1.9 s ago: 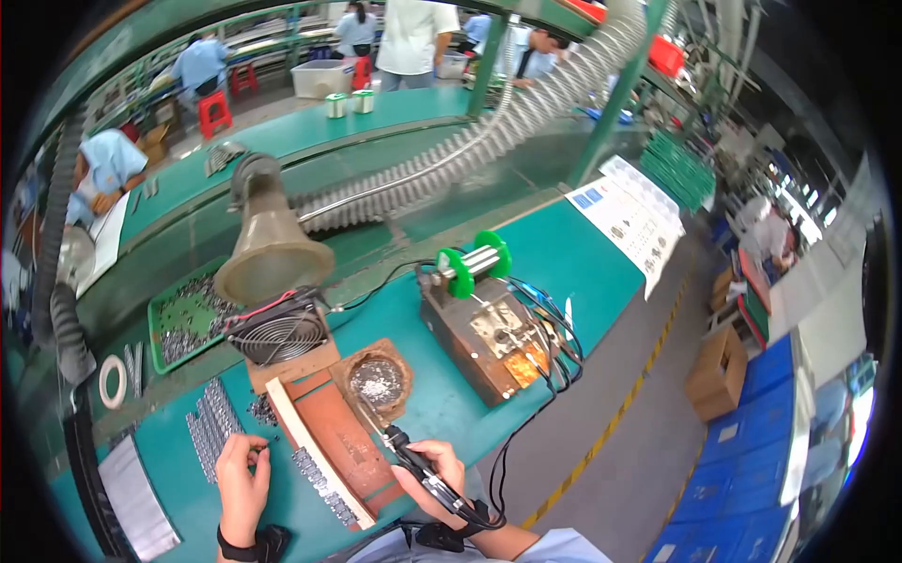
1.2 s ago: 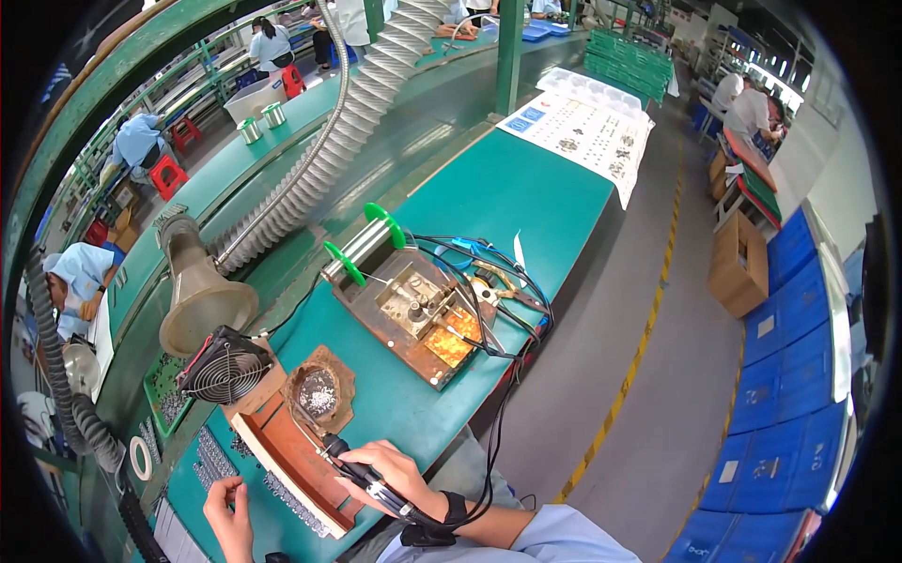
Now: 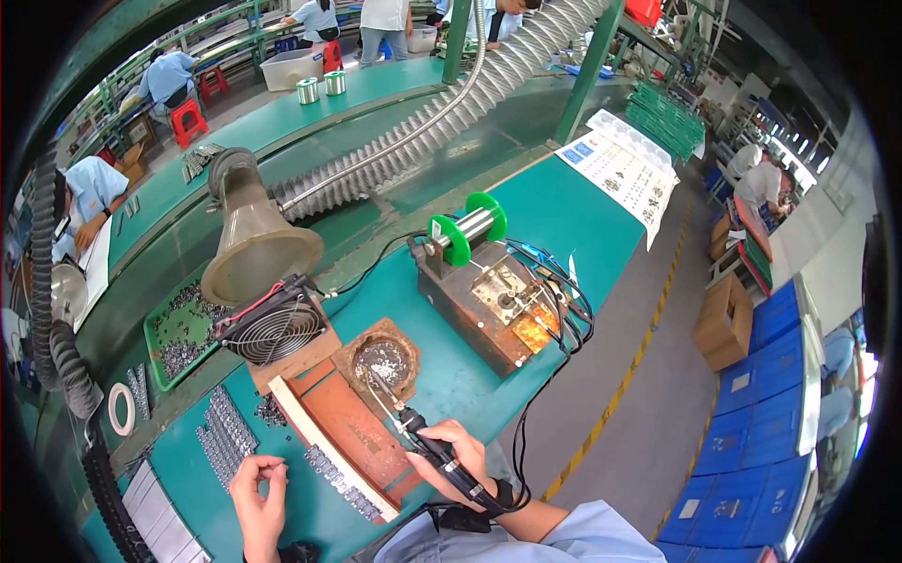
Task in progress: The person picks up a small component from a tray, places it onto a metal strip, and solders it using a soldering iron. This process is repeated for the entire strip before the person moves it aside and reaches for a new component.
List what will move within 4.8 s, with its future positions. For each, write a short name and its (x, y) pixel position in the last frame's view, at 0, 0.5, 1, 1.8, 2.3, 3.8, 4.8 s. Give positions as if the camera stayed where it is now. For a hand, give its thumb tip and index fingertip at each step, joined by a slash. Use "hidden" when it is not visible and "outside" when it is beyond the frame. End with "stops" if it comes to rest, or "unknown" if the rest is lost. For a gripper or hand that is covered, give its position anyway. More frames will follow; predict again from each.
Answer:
black-handled soldering iron: (423, 441) (425, 439) (426, 437) (432, 435) (432, 436) (443, 429) (440, 455)
left hand: (279, 470)/(277, 467) (283, 473)/(281, 471) (286, 474)/(284, 471) (294, 475)/(292, 469) (294, 473)/(293, 469) (330, 481)/(325, 478) (332, 481)/(326, 471)
right hand: (410, 454)/(425, 431) (412, 455)/(427, 433) (413, 454)/(429, 432) (424, 454)/(438, 430) (424, 452)/(438, 429) (434, 456)/(451, 429) (440, 482)/(452, 441)

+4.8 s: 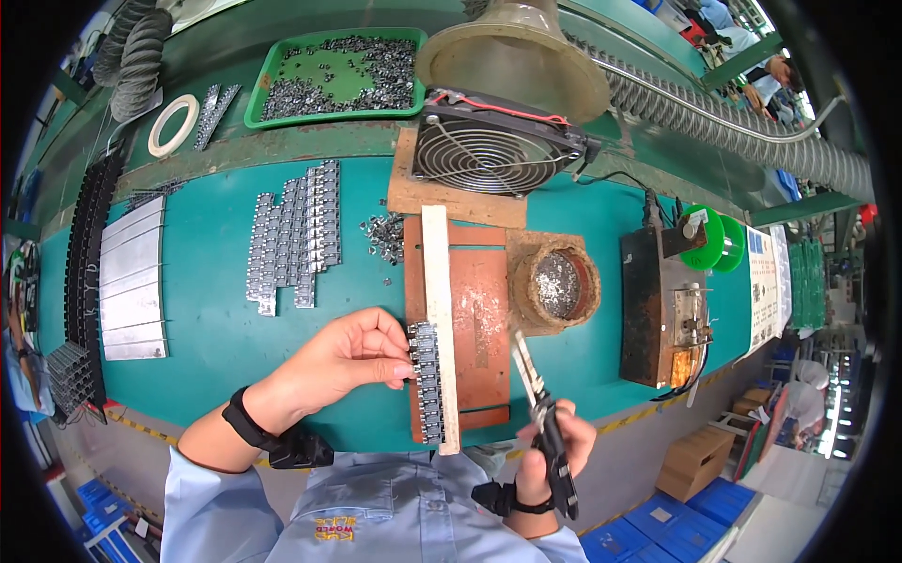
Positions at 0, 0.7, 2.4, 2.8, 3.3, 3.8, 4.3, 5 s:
black-handled soldering iron: (544, 418) (490, 456) (538, 394) (538, 378) stops
left hand: (404, 369)/(403, 351) (409, 368)/(403, 351) (411, 371)/(399, 353) (399, 363)/(395, 344) (380, 293)/(381, 274) (379, 367)/(384, 355) (383, 373)/(391, 361) (386, 370)/(387, 359)
right hand: (525, 446)/(563, 412) (479, 485)/(501, 453) (528, 433)/(552, 385) (531, 415)/(553, 374) (526, 413)/(550, 373) (520, 411)/(546, 373) stops

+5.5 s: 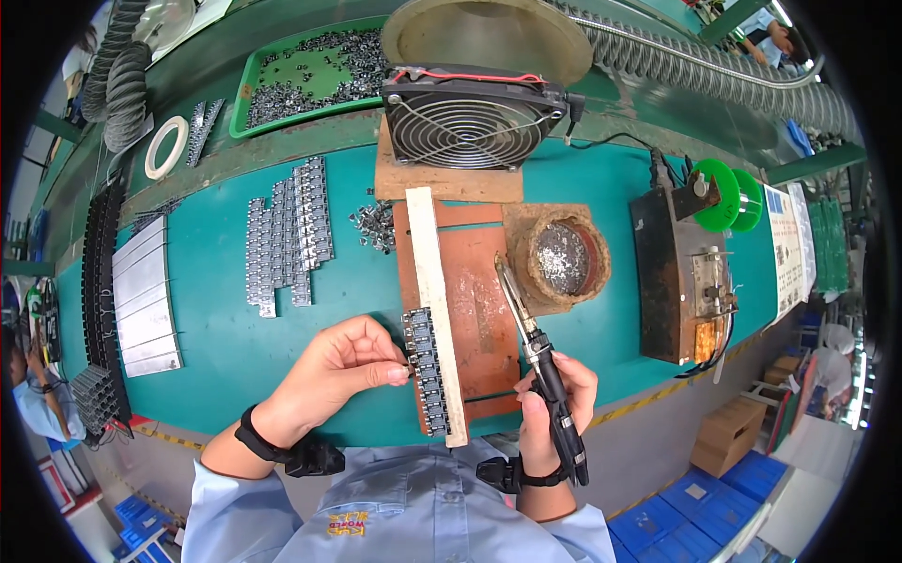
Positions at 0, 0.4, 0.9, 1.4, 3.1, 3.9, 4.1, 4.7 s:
black-handled soldering iron: (543, 360) (538, 361) (537, 361) (536, 359) (507, 450) stops
right hand: (524, 396)/(556, 355) (517, 396)/(552, 359) (516, 395)/(552, 357) (517, 397)/(553, 356) (501, 493)/(524, 448) (495, 490)/(515, 445) (502, 489)/(518, 443) (501, 486)/(515, 447)

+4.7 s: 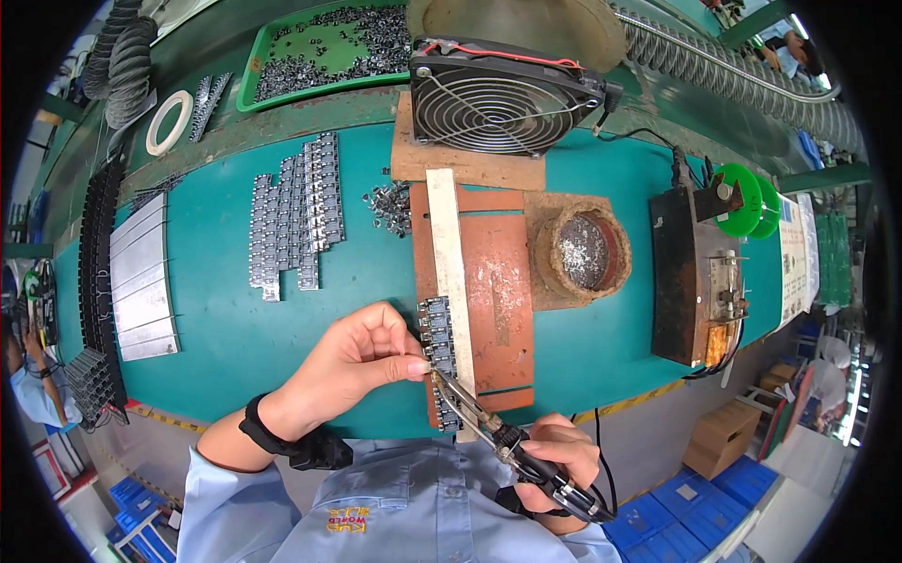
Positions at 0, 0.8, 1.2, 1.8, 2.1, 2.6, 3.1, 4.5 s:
black-handled soldering iron: (514, 448) (600, 370) (586, 354) (591, 354) (590, 359) (589, 350) (590, 362) (586, 362)
tiny metal component: hidden hidden hidden hidden (407, 359) (425, 373) stops
left hand: (419, 364)/(399, 352) (420, 363)/(403, 350) (369, 269)/(362, 255) (382, 256)/(372, 248) (392, 370)/(393, 351) (408, 382)/(417, 370) (419, 375)/(417, 350) (420, 377)/(424, 381)
right hand: (511, 483)/(527, 444) (573, 387)/(612, 359) (564, 374)/(596, 346) (567, 362)/(598, 337) (569, 370)/(597, 345) (569, 371)/(597, 347) (565, 384)/(598, 358) (563, 385)/(599, 359)

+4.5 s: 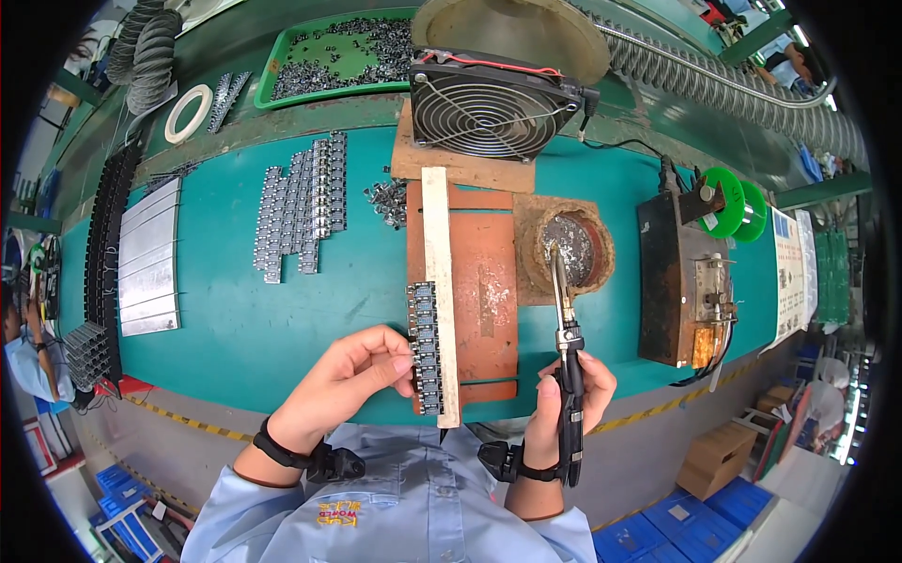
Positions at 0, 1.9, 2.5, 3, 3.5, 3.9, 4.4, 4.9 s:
black-handled soldering iron: (569, 358) (507, 447) (506, 446) (558, 354) (558, 361) (553, 362) (533, 369) (533, 366)
right hand: (546, 379)/(583, 355) (499, 486)/(521, 442) (491, 485)/(514, 442) (557, 402)/(577, 349) (544, 400)/(572, 353) (535, 396)/(566, 353) (508, 387)/(547, 354) (507, 386)/(544, 355)

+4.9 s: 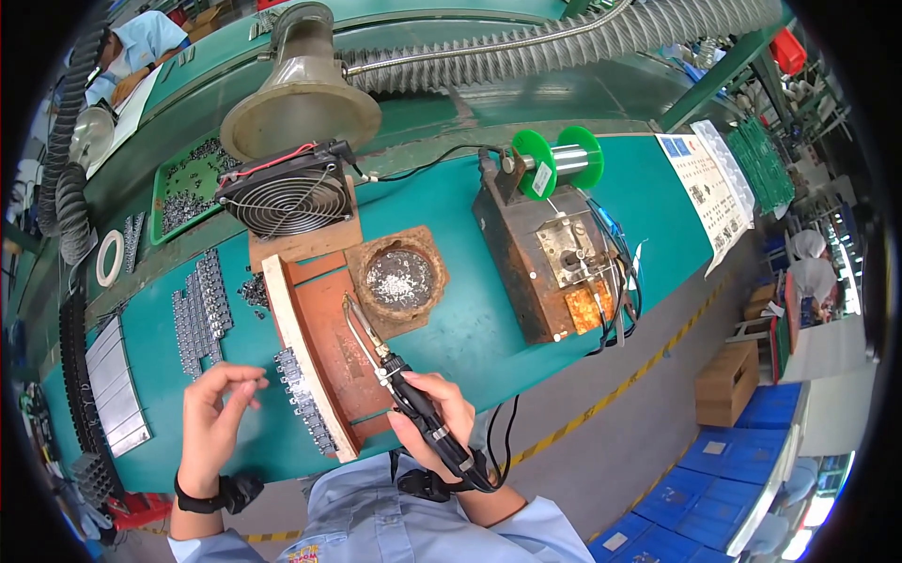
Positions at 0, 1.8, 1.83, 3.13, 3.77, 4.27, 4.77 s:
black-handled soldering iron: (404, 390) hidden hidden (350, 396) stops
tiny metal component: (266, 376) (312, 422) stops
left hand: (257, 389)/(254, 383) (304, 423)/(312, 423) stops

